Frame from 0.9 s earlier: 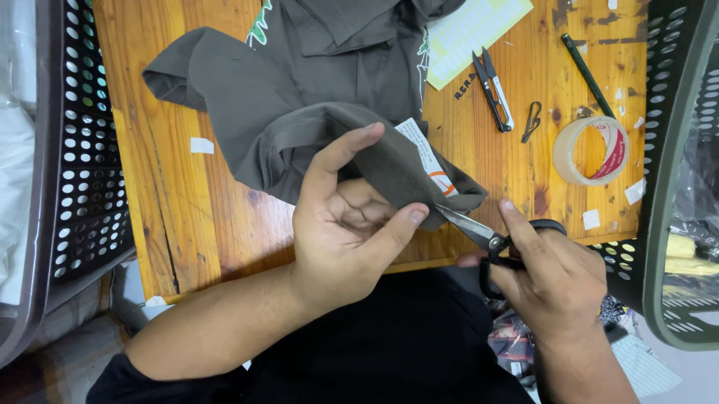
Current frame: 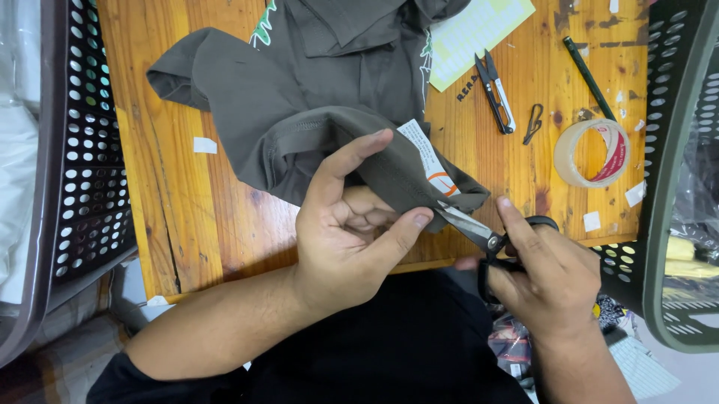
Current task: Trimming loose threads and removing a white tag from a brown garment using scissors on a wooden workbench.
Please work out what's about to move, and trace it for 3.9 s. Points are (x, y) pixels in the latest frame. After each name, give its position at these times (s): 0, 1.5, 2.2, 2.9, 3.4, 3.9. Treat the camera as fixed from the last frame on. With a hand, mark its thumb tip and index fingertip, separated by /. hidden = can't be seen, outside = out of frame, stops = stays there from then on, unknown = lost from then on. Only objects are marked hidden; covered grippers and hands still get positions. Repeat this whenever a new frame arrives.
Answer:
left hand: (422, 213)/(385, 136) (428, 217)/(392, 145) (431, 221)/(395, 153) (432, 224)/(396, 153) (419, 214)/(377, 132) (421, 215)/(380, 136)

